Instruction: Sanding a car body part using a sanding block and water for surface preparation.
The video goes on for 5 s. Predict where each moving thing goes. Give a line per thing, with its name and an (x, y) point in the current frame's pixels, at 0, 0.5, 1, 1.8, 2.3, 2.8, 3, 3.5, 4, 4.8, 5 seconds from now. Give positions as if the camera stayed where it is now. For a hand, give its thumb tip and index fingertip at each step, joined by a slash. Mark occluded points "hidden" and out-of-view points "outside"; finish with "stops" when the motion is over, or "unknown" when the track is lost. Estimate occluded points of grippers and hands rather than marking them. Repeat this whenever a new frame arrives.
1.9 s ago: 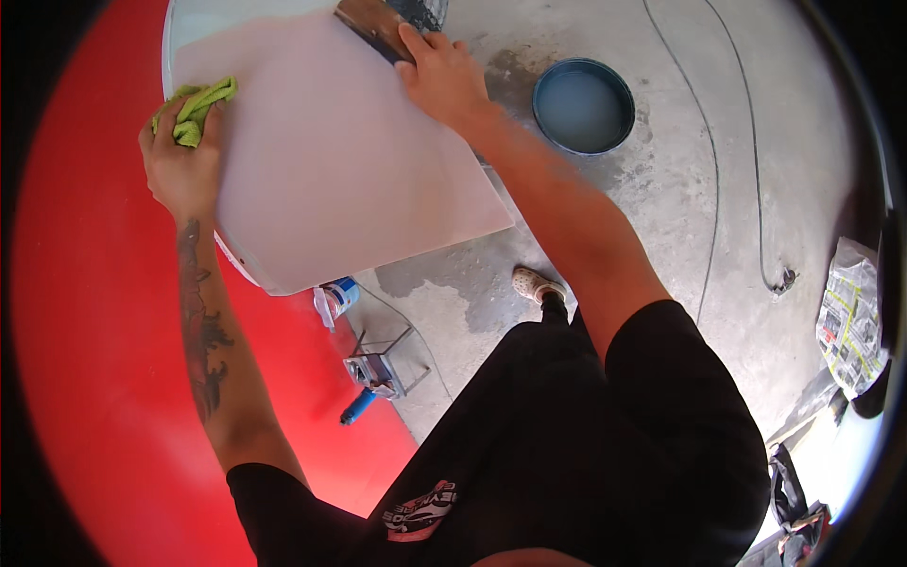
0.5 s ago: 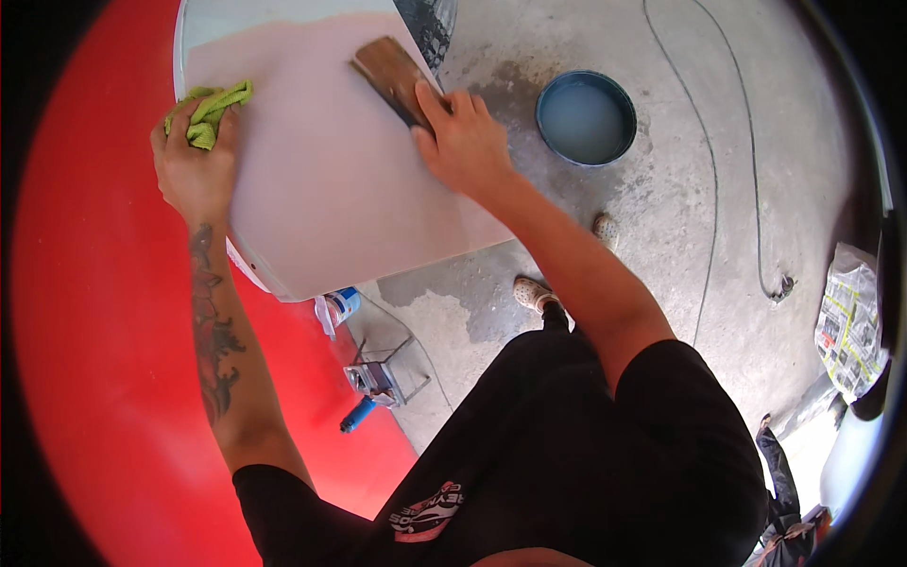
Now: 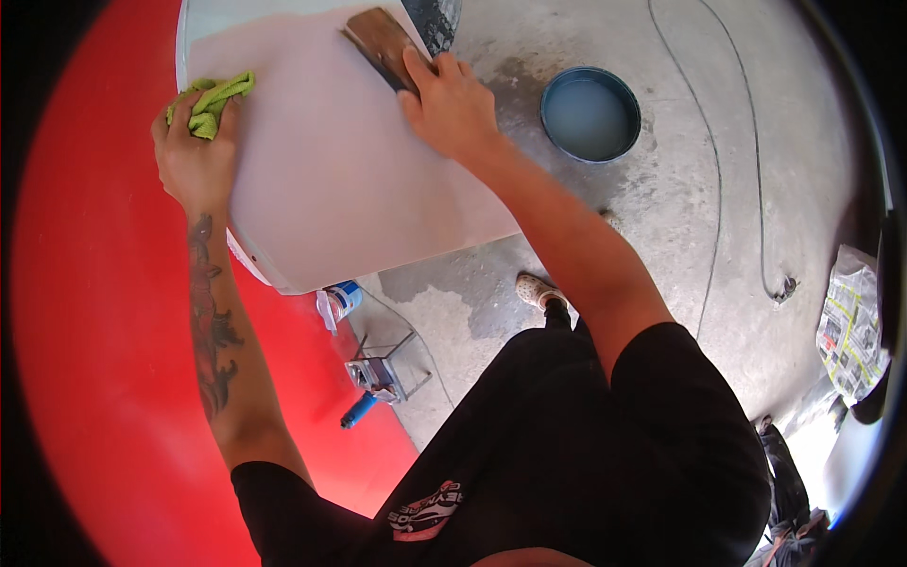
wooden sanding block: (400, 65) (332, 117) (326, 114) (341, 72) (338, 79) (322, 95) (359, 95) (375, 62) (402, 63) (449, 140) (426, 54)
green cloth: (210, 103) (210, 104) (200, 105) (204, 102) (205, 102) (180, 126) (202, 99) (195, 104) (208, 95) (200, 105) (199, 107)
left hand: (233, 97)/(203, 89) (223, 100)/(200, 91) (215, 94)/(189, 91) (218, 98)/(189, 94) (218, 96)/(188, 94) (189, 119)/(171, 112) (207, 97)/(189, 90) (199, 101)/(183, 92) (221, 91)/(192, 86) unknown
right hand: (411, 96)/(410, 53) (371, 151)/(345, 109) (367, 146)/(341, 100) (369, 90)/(355, 59) (364, 99)/(350, 71) (333, 137)/(320, 86) (369, 133)/(356, 89) (380, 94)/(376, 57) (415, 107)/(418, 68) (458, 179)/(460, 135) (430, 89)/(437, 53)

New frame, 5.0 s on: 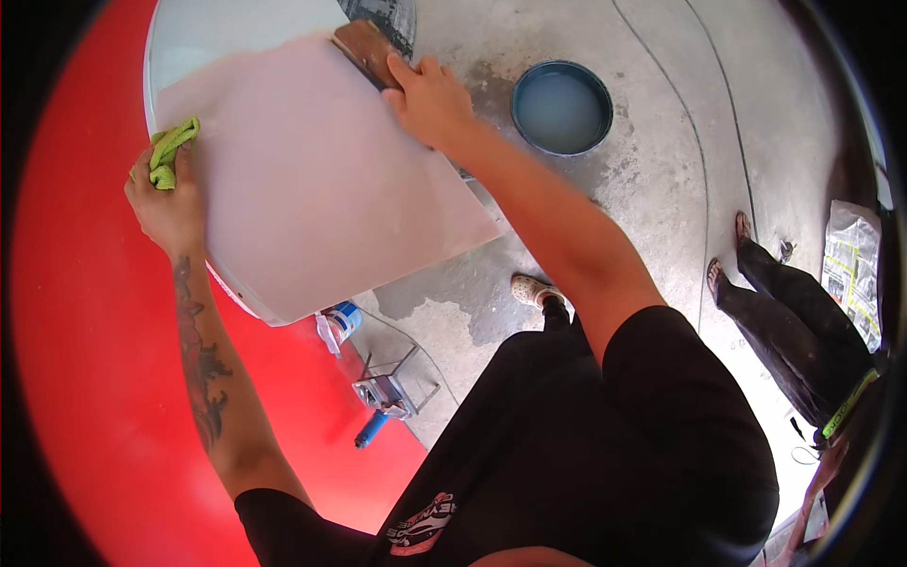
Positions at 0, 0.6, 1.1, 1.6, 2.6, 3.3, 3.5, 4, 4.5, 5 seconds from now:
wooden sanding block: (387, 69) (408, 163) (398, 179) (367, 163) (376, 146) (337, 229) (281, 92) (286, 105) (288, 107) (363, 80)
green cloth: (172, 150) (168, 156) (166, 157) (169, 158) (176, 152) (169, 151) (168, 140) (165, 135) (167, 130) (160, 145)
right hand: (395, 103)/(399, 67) (428, 202)/(420, 159) (425, 218)/(411, 179) (396, 197)/(379, 155) (392, 187)/(384, 137) (385, 254)/(344, 223) (316, 122)/(293, 86) (328, 146)/(306, 108) (326, 140)/(307, 100) (387, 118)/(383, 77)

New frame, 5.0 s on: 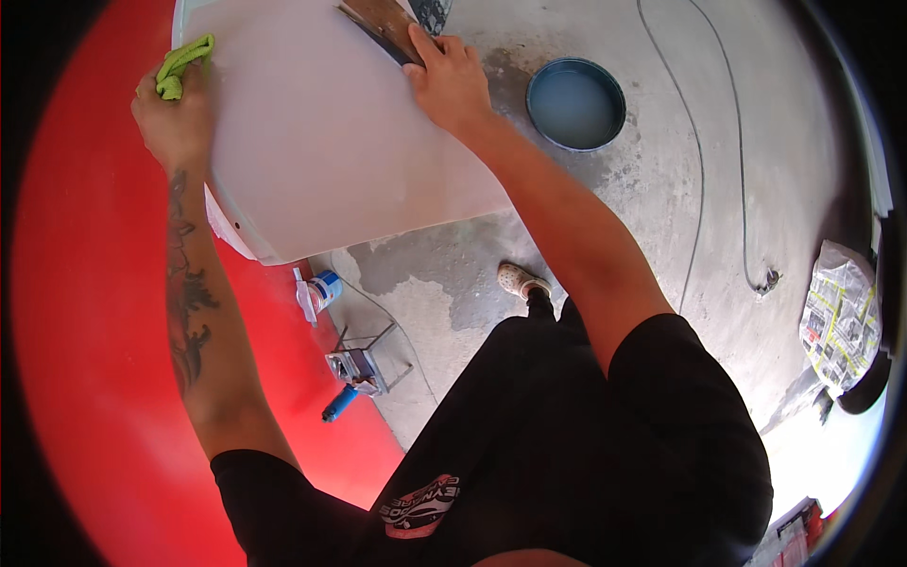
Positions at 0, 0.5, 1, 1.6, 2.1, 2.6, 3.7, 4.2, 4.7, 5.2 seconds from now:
wooden sanding block: (400, 35) (419, 85) (425, 61) (445, 111) (412, 105) (409, 99) (434, 165) (408, 132) (409, 122) (431, 98)
green cloth: (180, 65) (178, 66) (181, 66) (183, 74) (192, 71) (199, 75) (203, 78) (208, 64) (208, 59) (201, 61)
left hand: (196, 57)/(169, 59) (193, 60)/(173, 60) (194, 62)/(174, 62) (199, 65)/(175, 70) (204, 66)/(176, 69) (209, 71)/(183, 67) (226, 62)/(194, 72) (228, 65)/(205, 56) (226, 55)/(197, 50) (221, 52)/(187, 54)
right hand: (415, 76)/(419, 36) (437, 120)/(435, 82) (435, 92)/(439, 54) (426, 128)/(441, 76) (387, 121)/(410, 66) (387, 114)/(407, 60) (416, 193)/(430, 133) (394, 159)/(410, 100) (393, 144)/(401, 86) (410, 112)/(429, 63)

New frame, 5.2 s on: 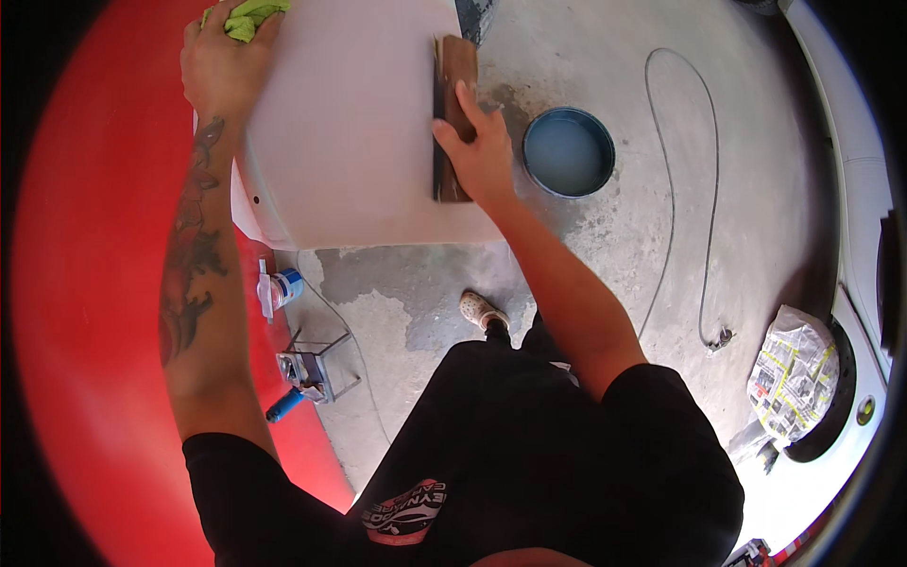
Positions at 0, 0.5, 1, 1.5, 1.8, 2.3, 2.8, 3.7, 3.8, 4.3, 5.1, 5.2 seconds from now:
wooden sanding block: (455, 120) (471, 109) (446, 99) (437, 87) (463, 208) (475, 225) (492, 231) (469, 108) (473, 196) (408, 117) (407, 206) (361, 131)
green cloth: (251, 16) (238, 17) (225, 21) (230, 14) (225, 23) (228, 19) (229, 20) (242, 7) (222, 26) (223, 57) (229, 112) (236, 103)
left hand: (275, 13)/(239, 3) (260, 18)/(225, 6) (249, 23)/(214, 12) (258, 15)/(223, 5) (253, 22)/(216, 13) (255, 21)/(214, 11) (258, 21)/(219, 9) (266, 13)/(226, 4) (268, 14)/(235, 12) (262, 17)/(237, 16) (248, 95)/(221, 104) (249, 86)/(226, 95)
right hand: (433, 130)/(461, 87) (451, 115)/(477, 80) (423, 105)/(450, 67) (416, 92)/(445, 61) (440, 231)/(465, 183) (453, 246)/(477, 200) (469, 248)/(496, 207) (448, 125)/(474, 89) (453, 219)/(475, 173) (383, 139)/(406, 82) (387, 226)/(411, 154) (330, 141)/(363, 69)

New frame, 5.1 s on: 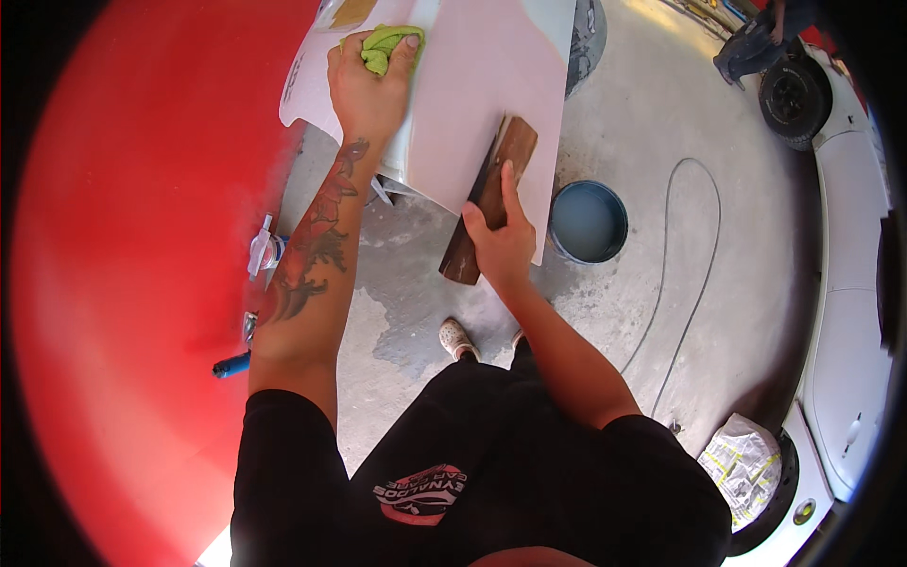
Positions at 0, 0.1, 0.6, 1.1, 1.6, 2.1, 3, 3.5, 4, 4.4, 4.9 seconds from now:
wooden sanding block: (489, 198) (481, 123) (484, 152) (480, 159) (470, 151) (468, 169) (487, 228) (508, 244) (528, 256) (538, 157) (545, 140)
green cloth: (388, 47) (397, 44) (399, 40) (395, 41) (390, 43) (383, 49) (372, 59) (370, 43) (419, 33) (417, 30) (409, 24)
left hand: (417, 43)/(381, 37) (422, 38)/(388, 33) (427, 35)/(391, 30) (424, 34)/(381, 29) (414, 37)/(390, 31) (412, 30)/(389, 26) (399, 36)/(379, 30) (395, 35)/(369, 36) (445, 47)/(435, 20) (440, 40)/(424, 14) (433, 30)/(420, 5)
right hand: (465, 208)/(509, 160) (457, 118)/(502, 79) (462, 153)/(505, 110) (458, 161)/(503, 119) (444, 151)/(493, 106) (441, 177)/(489, 129) (461, 250)/(503, 196) (482, 263)/(518, 217) (508, 266)/(545, 229) (522, 160)/(551, 140) (531, 138)/(560, 126)

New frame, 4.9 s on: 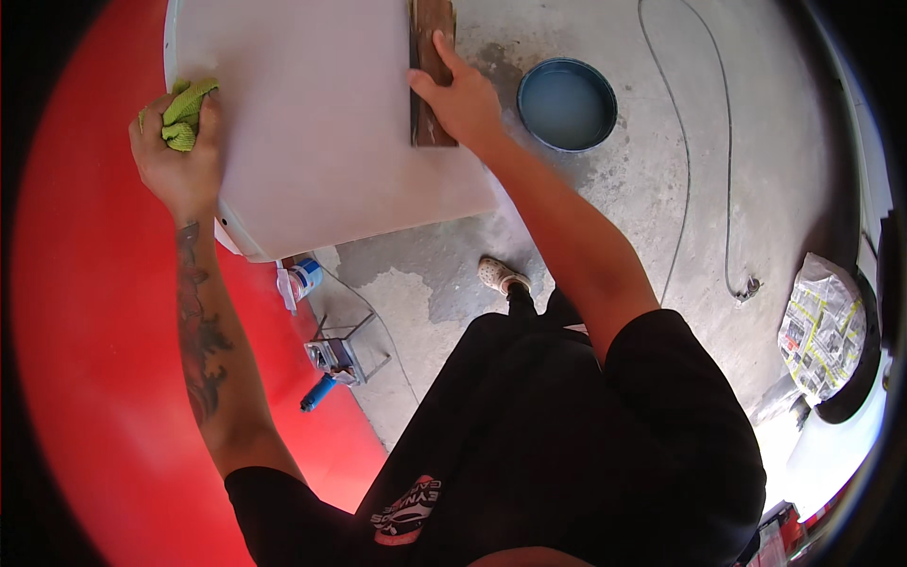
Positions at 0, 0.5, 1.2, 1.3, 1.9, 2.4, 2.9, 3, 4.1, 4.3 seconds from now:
wooden sanding block: (432, 68) (414, 34) (467, 155) (491, 200) (479, 170) (480, 189) (457, 186) (431, 130) (458, 183) (393, 57)
green cloth: (186, 113) (186, 111) (182, 117) (182, 115) (184, 114) (199, 108) (204, 112) (207, 111) (205, 112) (198, 106)
left hand: (208, 94)/(181, 87) (209, 95)/(186, 85) (205, 99)/(179, 91) (212, 96)/(185, 87) (202, 98)/(182, 88) (215, 92)/(192, 80) (218, 101)/(194, 94) (222, 100)/(196, 92) (226, 101)/(201, 93) (223, 94)/(195, 84)
right hand: (411, 80)/(443, 41) (392, 52)/(426, 8) (453, 178)/(475, 126) (478, 222)/(498, 171) (462, 186)/(487, 137) (460, 205)/(484, 155) (440, 212)/(465, 153) (407, 149)/(438, 91) (438, 201)/(468, 141) (373, 65)/(413, 16)

